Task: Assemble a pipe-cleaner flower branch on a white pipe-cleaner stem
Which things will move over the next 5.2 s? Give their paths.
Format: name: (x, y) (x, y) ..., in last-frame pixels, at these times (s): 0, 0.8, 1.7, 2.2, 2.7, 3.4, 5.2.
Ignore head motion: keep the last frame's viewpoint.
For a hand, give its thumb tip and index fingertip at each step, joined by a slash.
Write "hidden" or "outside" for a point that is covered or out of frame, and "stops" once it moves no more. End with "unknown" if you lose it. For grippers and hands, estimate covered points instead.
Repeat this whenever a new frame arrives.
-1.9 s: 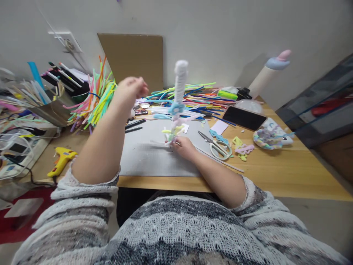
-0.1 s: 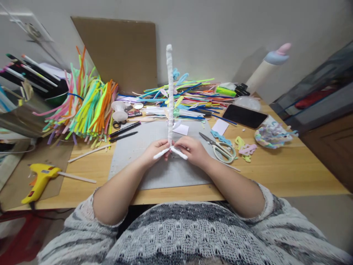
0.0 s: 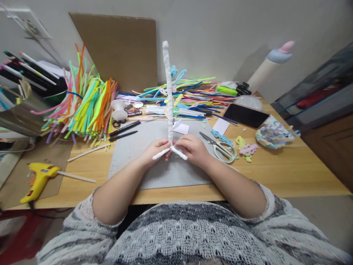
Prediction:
white pipe-cleaner stem with pastel flowers: (170, 103) (166, 104) (169, 105) (161, 108) (162, 107) (179, 106) (229, 155)
left hand: (175, 144)/(176, 147) (178, 151)/(180, 140) (176, 158)/(177, 159) (177, 160)/(174, 160) (176, 160)/(175, 159) (177, 157)/(177, 156) (177, 155)/(175, 152)
right hand: (179, 147)/(174, 147) (173, 148)/(171, 147) (177, 150)/(175, 152) (174, 154)/(174, 155) (176, 154)/(174, 155) (178, 150)/(175, 153) (181, 153)/(176, 155)

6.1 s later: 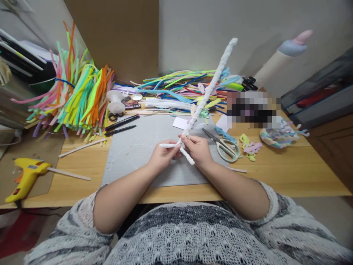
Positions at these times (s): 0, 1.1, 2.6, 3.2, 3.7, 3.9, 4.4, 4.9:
white pipe-cleaner stem with pastel flowers: (205, 99) (194, 94) (216, 105) (204, 101) (186, 106) (182, 100) (179, 103) (174, 105)
left hand: (182, 146)/(180, 147) (176, 150)/(178, 153) (177, 149)/(178, 155) (177, 151)/(177, 156) (174, 146)/(174, 140) (173, 145)/(173, 144) stops
right hand: (182, 137)/(178, 139) (179, 143)/(173, 143) (180, 144)/(176, 146) (178, 146)/(174, 150) (176, 142)/(176, 147) (177, 142)/(176, 141) (177, 148)/(178, 149) (177, 148)/(178, 148)

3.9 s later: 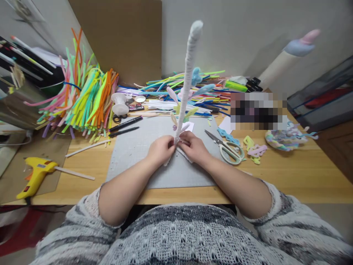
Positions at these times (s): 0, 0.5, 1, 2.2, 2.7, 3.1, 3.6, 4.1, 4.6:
white pipe-cleaner stem with pastel flowers: (184, 102) (181, 105) (177, 107) (179, 106) (183, 103) (172, 109) (177, 110) (173, 111) (176, 110)
right hand: (179, 144)/(179, 142) (179, 149)/(180, 150) (179, 149)/(180, 150) (179, 148)/(180, 149) (179, 149)/(180, 149) (180, 149)/(177, 148) (181, 150)/(178, 148) (182, 156)/(181, 152) (185, 164)/(178, 153)

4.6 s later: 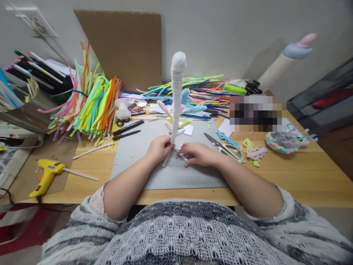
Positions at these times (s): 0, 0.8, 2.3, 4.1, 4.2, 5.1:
white pipe-cleaner stem with pastel flowers: (176, 114) (177, 114) (163, 108) (175, 95) (175, 96) (215, 107)
single white pipe cleaner: (222, 163) (213, 165) hidden (154, 134) (153, 130) (141, 131)
left hand: (174, 146)/(172, 146) (172, 146)/(172, 147) (173, 155)/(178, 154) (174, 148)/(178, 133) (175, 147)/(178, 135) (168, 146)/(170, 141)
right hand: (185, 166)/(177, 156) (177, 174)/(162, 172) (178, 155)/(175, 155) (172, 147)/(173, 145) (172, 147)/(173, 146) (180, 138)/(182, 139)

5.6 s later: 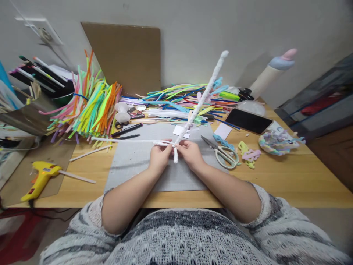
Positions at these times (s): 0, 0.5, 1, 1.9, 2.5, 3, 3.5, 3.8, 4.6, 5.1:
white pipe-cleaner stem with pastel flowers: (199, 107) (202, 109) (225, 124) (215, 105) (199, 101) (201, 104) (190, 107) (182, 110) (181, 110) (170, 112)
single white pipe cleaner: (131, 141) (130, 139) (131, 136) (132, 128) (127, 141) (116, 164) (128, 190) (140, 176) (215, 203) (216, 196)
left hand: (174, 144)/(172, 140) (170, 144)/(167, 135) (170, 144)/(166, 136) (171, 143)/(167, 135) (174, 147)/(173, 140) (175, 150)/(173, 148) (176, 153)/(172, 150) (176, 156)/(173, 153) (176, 158)/(173, 154) (175, 160)/(172, 156)
right hand: (174, 144)/(175, 145) (174, 147)/(173, 146) (174, 148)/(171, 147) (172, 146)/(173, 147) (175, 145)/(176, 148) (173, 151)/(173, 154) (173, 154)/(173, 157) (174, 157)/(175, 159) stops

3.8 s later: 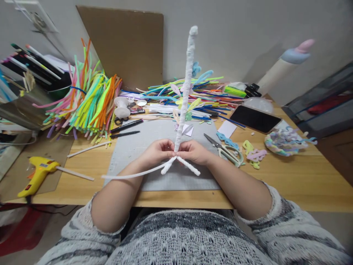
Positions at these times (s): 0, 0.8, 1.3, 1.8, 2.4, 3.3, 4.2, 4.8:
white pipe-cleaner stem with pastel flowers: (185, 105) (184, 106) (173, 107) (170, 107) (164, 108) (145, 108) (133, 125) (117, 121)
single white pipe cleaner: (139, 174) (218, 205) (219, 198) (215, 197) (211, 185) (206, 173) (193, 191) (181, 178)
left hand: (177, 155)/(174, 152) (177, 156)/(175, 152) (177, 158)/(173, 155) (175, 155)/(171, 153) (174, 154)/(170, 156) (177, 153)/(174, 151) (182, 139)/(181, 140) (176, 134)/(174, 134)
right hand: (175, 155)/(177, 158) (174, 156)/(177, 160) (172, 156)/(176, 160) (173, 154)/(175, 157) (174, 155)/(176, 152) (175, 152)/(176, 150) (182, 140)/(181, 139) (177, 167)/(168, 162)

